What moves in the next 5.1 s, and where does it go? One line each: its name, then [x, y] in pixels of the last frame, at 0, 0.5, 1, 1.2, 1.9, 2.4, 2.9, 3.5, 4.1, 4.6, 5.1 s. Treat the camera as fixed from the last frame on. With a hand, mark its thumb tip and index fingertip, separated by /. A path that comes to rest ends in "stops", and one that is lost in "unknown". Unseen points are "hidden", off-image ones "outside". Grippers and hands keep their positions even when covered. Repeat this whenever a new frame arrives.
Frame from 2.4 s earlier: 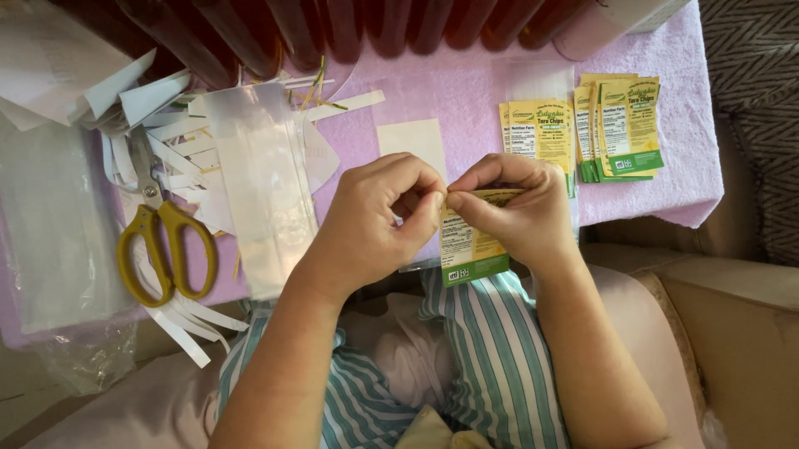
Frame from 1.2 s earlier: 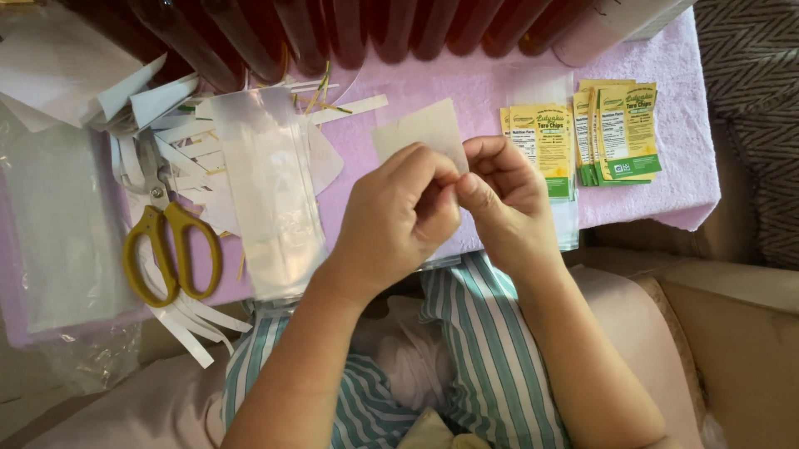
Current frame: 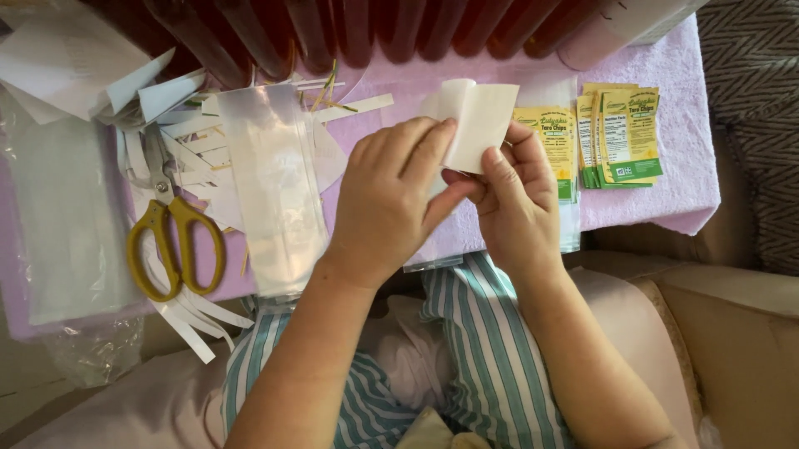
yellow and green taro chips label: [482, 128] [440, 180] [421, 169] [422, 170] [422, 171] [423, 175] [421, 173] [423, 171] [422, 174] [406, 148] [412, 183]
white label backing paper: [447, 118] hidden hidden hidden hidden hidden hidden hidden hidden [424, 168] [431, 266]
left hand: [479, 178]/[452, 120] [422, 166]/[423, 165] [396, 172]/[389, 160] [398, 181]/[395, 164] [397, 184]/[396, 165] [400, 186]/[399, 154] [399, 186]/[399, 152] [398, 188]/[402, 148] [383, 195]/[384, 196] [395, 177]/[405, 177] [407, 285]/[411, 292]
right hand: [495, 152]/[490, 125] [448, 161]/[462, 171] [442, 169]/[462, 134] [440, 170]/[454, 148] [437, 182]/[445, 156] [439, 183]/[441, 151] [438, 182]/[440, 150] [441, 182]/[427, 140] [447, 146]/[426, 117] [402, 124]/[394, 131] [398, 147]/[396, 127]

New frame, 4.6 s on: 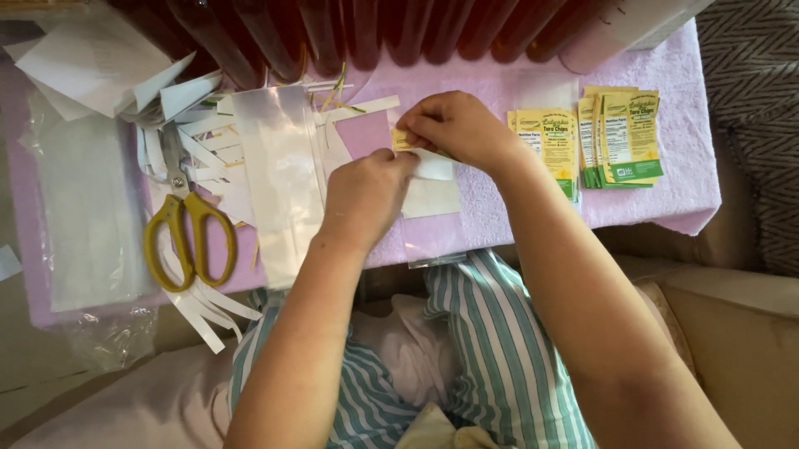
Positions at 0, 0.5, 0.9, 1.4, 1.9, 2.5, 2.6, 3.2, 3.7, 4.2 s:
yellow and green taro chips label: [415, 142] [419, 177] [399, 172] [413, 170] [519, 149] [555, 147] stops
yellow and green taro chips label: [630, 136] [630, 136] [630, 136] [630, 136] [630, 136] [630, 136] [624, 128] [646, 127] [559, 140] [475, 192]
clear plastic bag with white label: [429, 177] [429, 177] [429, 177] [426, 171] [517, 153] [562, 153] stops
clear plastic bag with white label: [280, 185] [280, 185] [280, 185] [280, 185] [280, 185] [290, 188] [289, 186] [413, 166] [425, 168] [421, 147]
white label backing paper: [431, 166] [436, 260] [36, 13] [89, 56] [96, 51] stops
left hand: [402, 175]/[412, 175] [414, 278]/[417, 285] [70, 85]/[43, 58] [102, 109]/[93, 81] [284, 183]/[232, 157] [270, 178]/[239, 175] [269, 177]/[240, 180] [390, 169]/[389, 163] [413, 164]/[388, 120] [449, 177]/[447, 165]
right hand: [410, 123]/[402, 130] [406, 146]/[404, 127] [385, 195]/[390, 142] [409, 197]/[436, 119] [507, 159]/[548, 94] [564, 150]/[577, 125] [599, 143]/[620, 116] [642, 139]/[672, 133] [555, 144]/[569, 137] [445, 153]/[458, 155]

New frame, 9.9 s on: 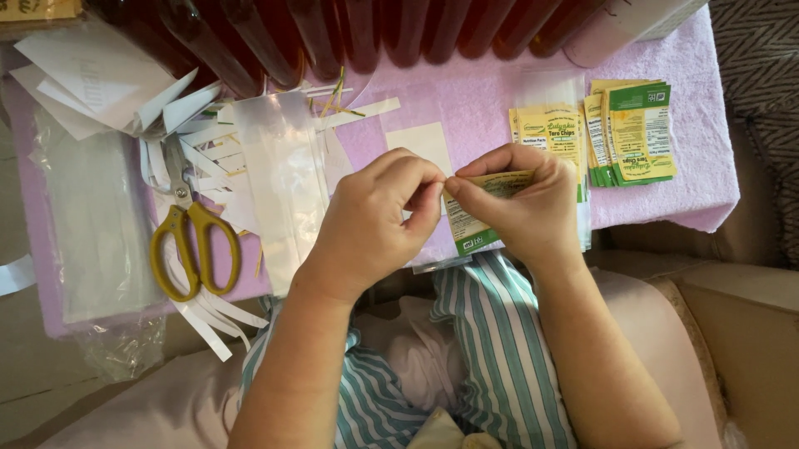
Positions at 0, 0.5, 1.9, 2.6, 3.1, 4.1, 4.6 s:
yellow and green taro chips label: [481, 215] [479, 213] [468, 145] [436, 131] [456, 131] [438, 181] [421, 171]
white label backing paper: hidden hidden [465, 142] [431, 125] [422, 114] hidden hidden
left hand: [432, 180]/[437, 192] [432, 177]/[439, 191] [441, 179]/[439, 189] [439, 153]/[432, 162] [419, 141]/[399, 129] [427, 166]/[420, 166] [402, 183]/[396, 162]
right hand: [444, 184]/[460, 175] [444, 184]/[460, 175] [471, 166]/[496, 126] [451, 161]/[454, 139] [466, 161]/[463, 147] [431, 155]/[448, 171] [435, 174]/[456, 137]

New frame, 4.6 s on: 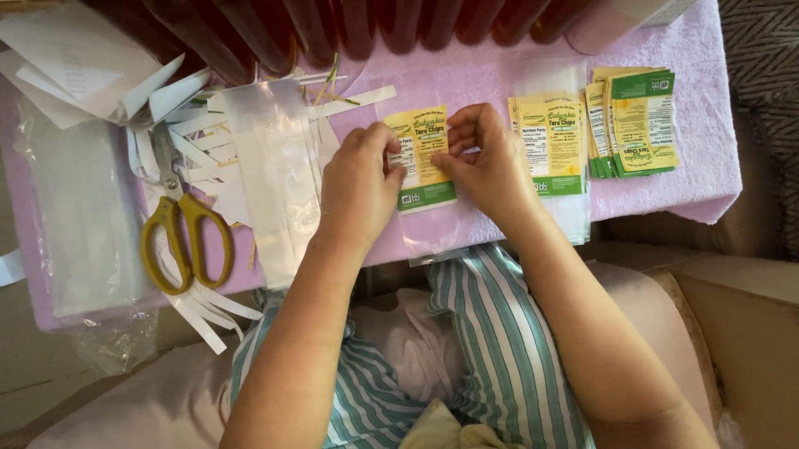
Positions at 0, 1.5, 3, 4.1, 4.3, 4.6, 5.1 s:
yellow and green taro chips label: [419, 160] [422, 165] [418, 162] [413, 159] [406, 171] [397, 167] [405, 160]
white label backing paper: hidden hidden hidden [431, 226] [453, 273] [20, 16] [79, 50]
left hand: [400, 172]/[393, 151] [406, 185]/[399, 145] [400, 180]/[381, 123] [403, 247]/[413, 246] [412, 253]/[426, 261] [66, 96]/[50, 73] [99, 116]/[43, 67]
right hand: [434, 163]/[455, 125] [438, 167]/[438, 140] [439, 171]/[431, 117] [407, 122]/[394, 120] [395, 155]/[392, 132] [380, 193]/[383, 131] [395, 194]/[426, 101]

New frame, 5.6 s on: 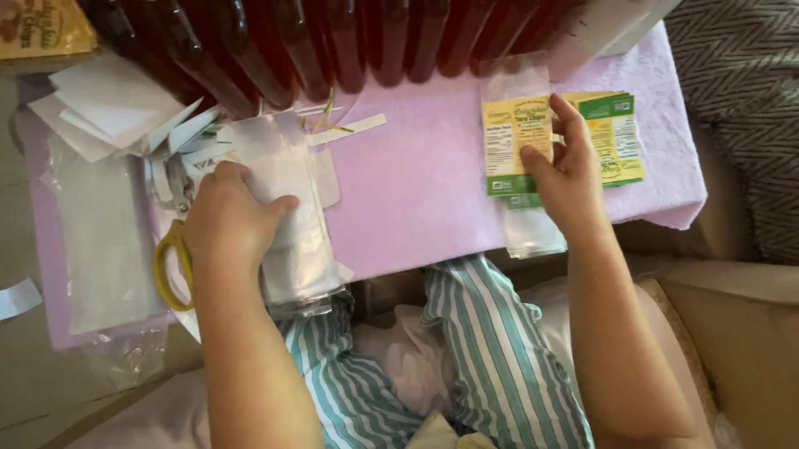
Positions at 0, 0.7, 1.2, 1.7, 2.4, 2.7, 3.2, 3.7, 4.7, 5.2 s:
yellow and green taro chips label: [612, 140] [605, 139] [615, 143] [577, 154] [463, 212] [452, 226] stops
clear plastic bag with white label: [287, 208] [285, 210] [367, 184] [396, 188] [385, 175] stops
left hand: [294, 204]/[241, 179] [266, 201]/[227, 179] [347, 189]/[346, 191] [403, 173]/[387, 134] [430, 191]/[431, 184] [413, 202]/[419, 199] [413, 205]/[418, 202] [417, 200]/[414, 203] [412, 203]/[418, 211] [412, 203]/[414, 213]
right hand: [526, 155]/[556, 100] [605, 144]/[621, 115] [605, 154]/[648, 135] [609, 146]/[622, 133] [431, 182]/[448, 154] [422, 204]/[434, 189] [416, 203]/[432, 188] [417, 200]/[433, 172] [421, 210]/[435, 167] [420, 211]/[433, 168]

